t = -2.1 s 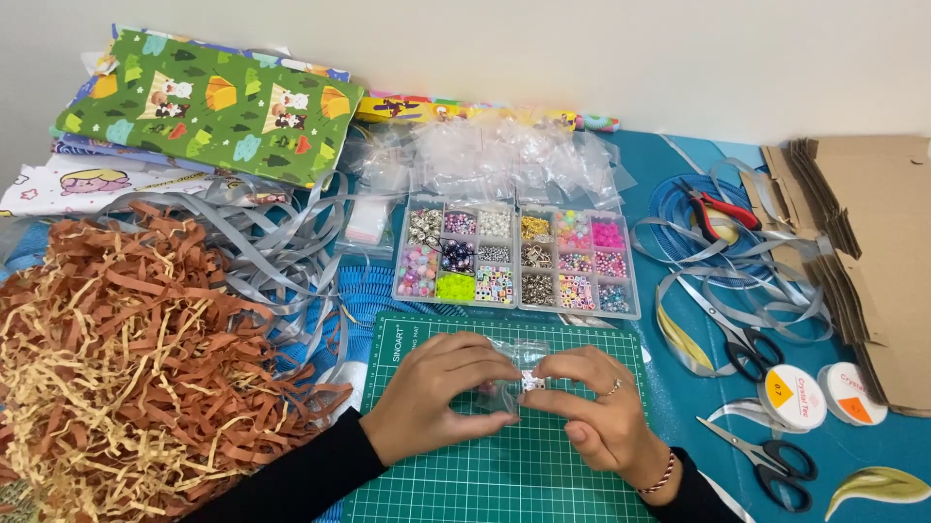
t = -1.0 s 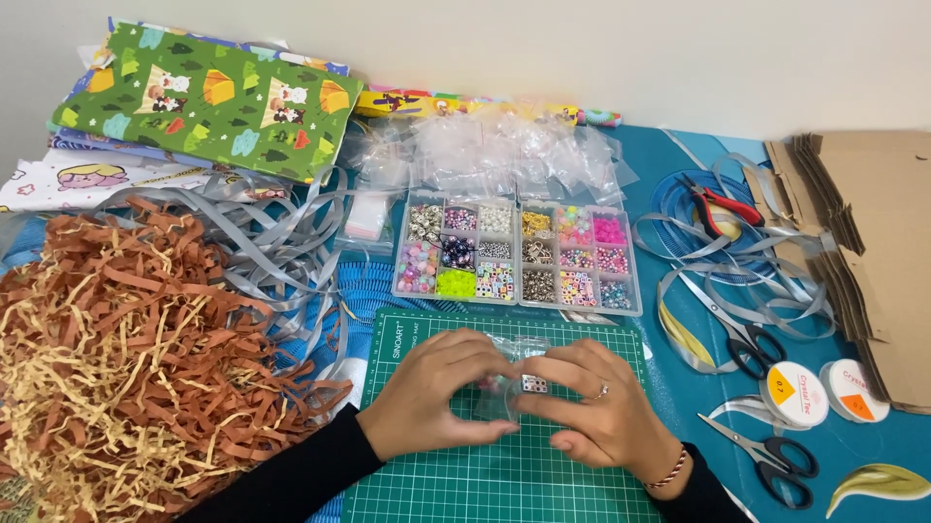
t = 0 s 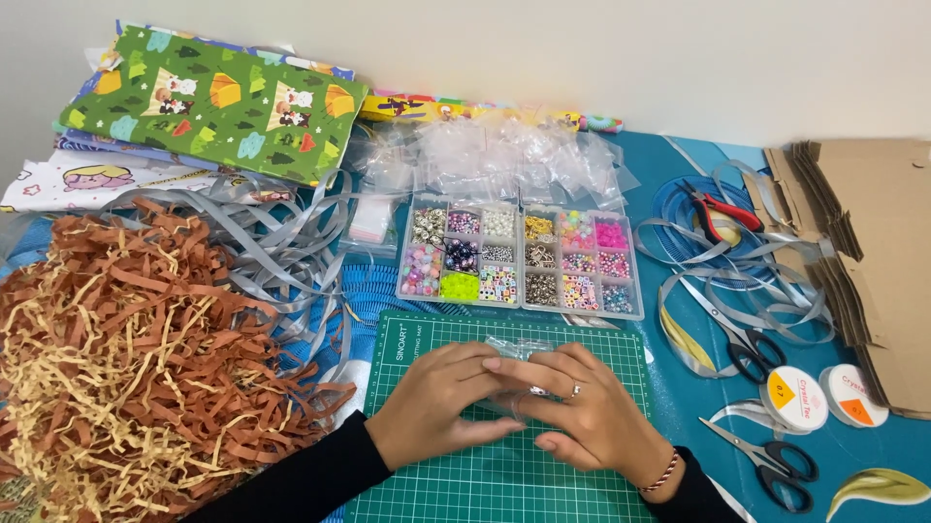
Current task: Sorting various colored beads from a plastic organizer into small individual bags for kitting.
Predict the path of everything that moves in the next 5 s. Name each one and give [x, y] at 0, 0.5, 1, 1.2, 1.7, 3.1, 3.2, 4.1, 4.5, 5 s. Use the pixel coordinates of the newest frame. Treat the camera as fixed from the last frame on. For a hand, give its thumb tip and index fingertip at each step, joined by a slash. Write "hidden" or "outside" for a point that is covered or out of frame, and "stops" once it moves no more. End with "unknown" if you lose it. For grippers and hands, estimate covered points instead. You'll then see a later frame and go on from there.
small clear zip bag for silver beads: [508, 398] [509, 397] [512, 393] [510, 393] [509, 398] [503, 389] [502, 391] [490, 349] stops
left hand: [521, 425]/[520, 386] [523, 421]/[512, 397] [525, 419]/[509, 406] [524, 417]/[512, 401] [526, 427]/[521, 387] [521, 412]/[517, 379] [520, 412]/[518, 377] [500, 366]/[493, 332] stops
right hand: [538, 440]/[504, 406] [539, 435]/[508, 408] [538, 433]/[510, 408] [534, 424]/[513, 411] [540, 426]/[515, 408] [426, 228]/[434, 228] [432, 216]/[439, 225] [504, 316]/[489, 305] [497, 334]/[485, 329] [499, 332]/[486, 332]

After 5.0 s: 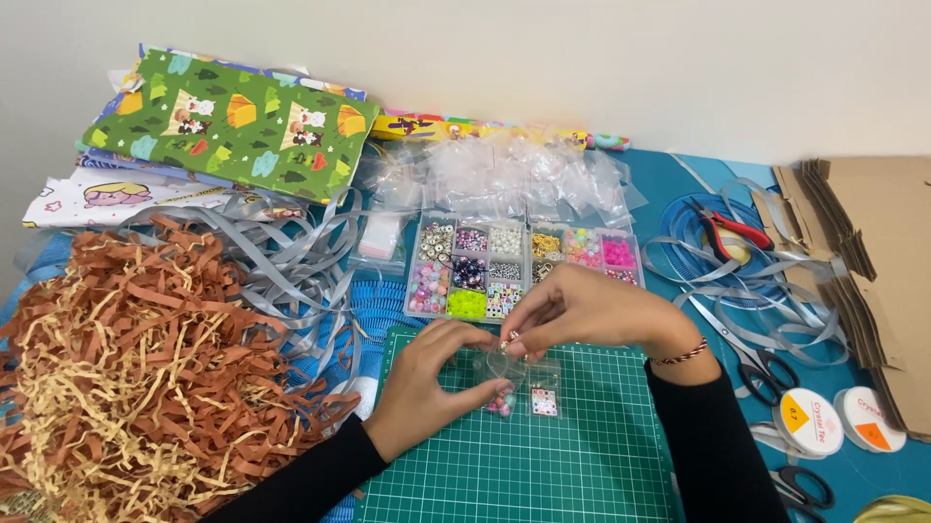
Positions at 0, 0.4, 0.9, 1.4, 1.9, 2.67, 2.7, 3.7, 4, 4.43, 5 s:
small clear zip bag for silver beads: [496, 365] [497, 363] [500, 366] [498, 368] [496, 368] [436, 310] [435, 310] [433, 307] [392, 289] [397, 293] [403, 297]
left hand: [510, 385]/[498, 346] [508, 383]/[498, 345] [509, 385]/[496, 348] [510, 386]/[499, 347] [507, 383]/[495, 345] [448, 314]/[438, 289] [445, 311]/[435, 287] [446, 315]/[435, 284] [396, 284]/[391, 253] [403, 289]/[398, 260] [409, 294]/[402, 268]
right hand: [507, 349]/[495, 348] [509, 353]/[498, 350] [501, 349]/[488, 347] [496, 352]/[482, 345] [501, 357]/[483, 355] [493, 335]/[482, 337] [490, 343]/[479, 346] [523, 349]/[510, 341] [524, 357]/[510, 348] [530, 349]/[508, 345] [527, 372]/[515, 371]

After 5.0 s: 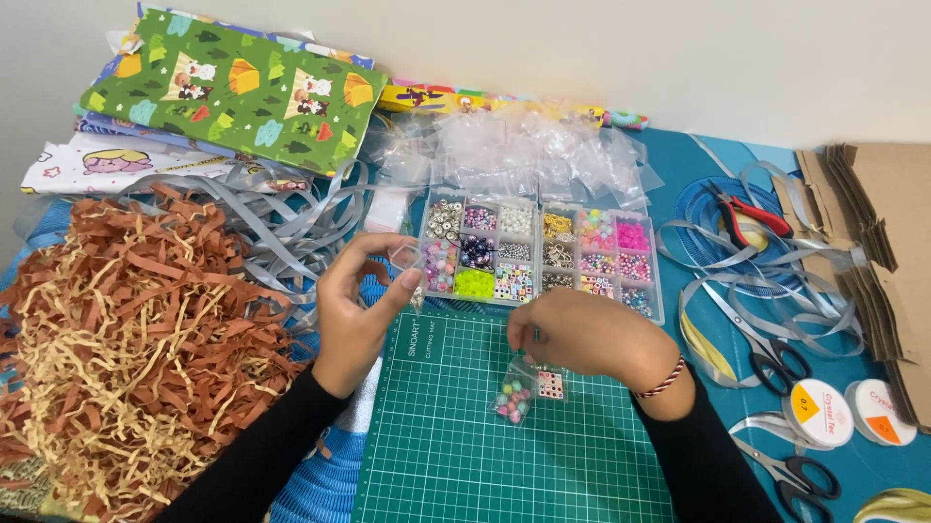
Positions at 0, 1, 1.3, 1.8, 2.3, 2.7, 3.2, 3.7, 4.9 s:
small clear zip bag for silver beads: [410, 273] [421, 276] [417, 276] [418, 275] [390, 264] [395, 259] [407, 264] [416, 266] [474, 309]
small bag of pastel beads: [514, 394] [513, 390] [512, 389] [533, 399] [522, 374] stops
pinch of silver spacer beads: hidden hidden hidden hidden hidden hidden [442, 221] [439, 200] [482, 300]
left hand: [416, 270]/[410, 243] [435, 273]/[425, 248] [429, 274]/[421, 247] [431, 273]/[423, 246] [399, 256]/[396, 232] [406, 256]/[401, 232] [417, 264]/[409, 236] [426, 269]/[418, 240] [484, 330]/[478, 290]
right hand: [534, 354]/[521, 352] [525, 367]/[537, 342] [532, 356]/[523, 355] [544, 406]/[535, 393] [487, 272]/[473, 261] [444, 221]/[441, 212] [433, 225]/[433, 220] [448, 206]/[440, 193] [492, 306]/[476, 296]

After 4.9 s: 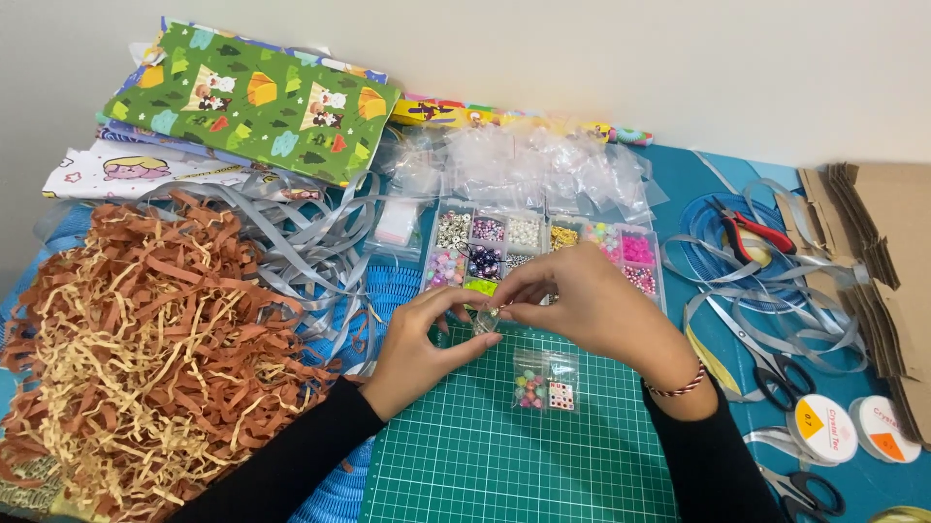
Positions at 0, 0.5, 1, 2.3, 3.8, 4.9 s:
small clear zip bag for silver beads: [484, 318] [486, 321] [490, 324] [499, 323] [502, 337] [507, 363]
left hand: [494, 339]/[489, 300] [494, 342]/[488, 303] [495, 341]/[499, 310] [497, 333]/[511, 321] [508, 363]/[501, 369] [503, 360]/[507, 360]
right hand: [503, 316]/[487, 306] [499, 313]/[476, 302] [501, 314]/[484, 311] [506, 318]/[499, 318] [525, 324]/[519, 321] [516, 361]/[508, 366]

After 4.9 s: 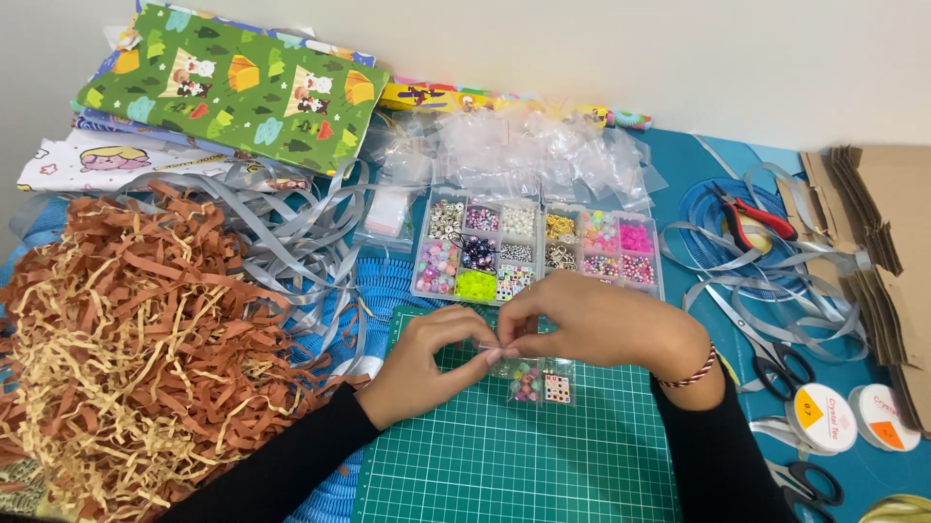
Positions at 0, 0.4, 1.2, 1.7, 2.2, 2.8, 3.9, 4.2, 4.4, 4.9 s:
small clear zip bag for silver beads: [500, 357] [503, 365] [509, 365] [499, 364] [488, 375] [488, 375] hidden hidden hidden hidden
left hand: [497, 353]/[501, 354] [500, 358]/[500, 363] [495, 348]/[505, 355] [492, 344]/[503, 346] [481, 363]/[484, 347] [503, 407]/[500, 352] [512, 416]/[523, 381] [514, 430]/[534, 390] stops
right hand: [510, 355]/[501, 360] [506, 361]/[504, 366] [513, 349]/[522, 352] [508, 343]/[515, 345] [547, 312]/[541, 317] [556, 317]/[533, 304] [560, 317]/[536, 304] [562, 318]/[539, 303] stops

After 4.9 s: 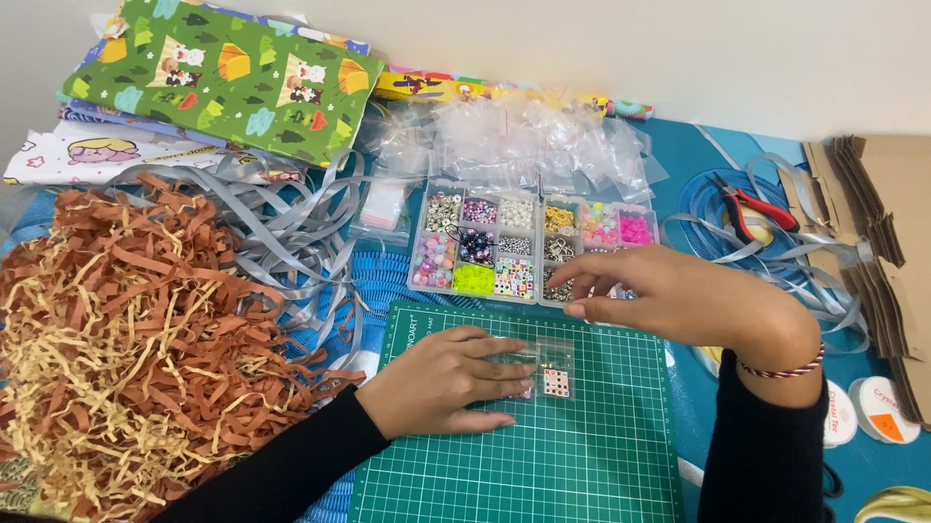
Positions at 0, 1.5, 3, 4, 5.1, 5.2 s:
empty small clear zip bag: hidden [567, 195] [572, 184] [525, 310] [506, 365] [506, 364]
left hand: [513, 423]/[528, 388] [516, 409]/[528, 384] [514, 401]/[522, 386] [503, 372]/[503, 298] [514, 397]/[518, 343] [514, 395]/[517, 344]
right hand: [567, 308]/[544, 295] [566, 202]/[552, 193] [543, 198]/[535, 179] [540, 292]/[521, 292] [562, 359]/[509, 385] [569, 359]/[502, 378]

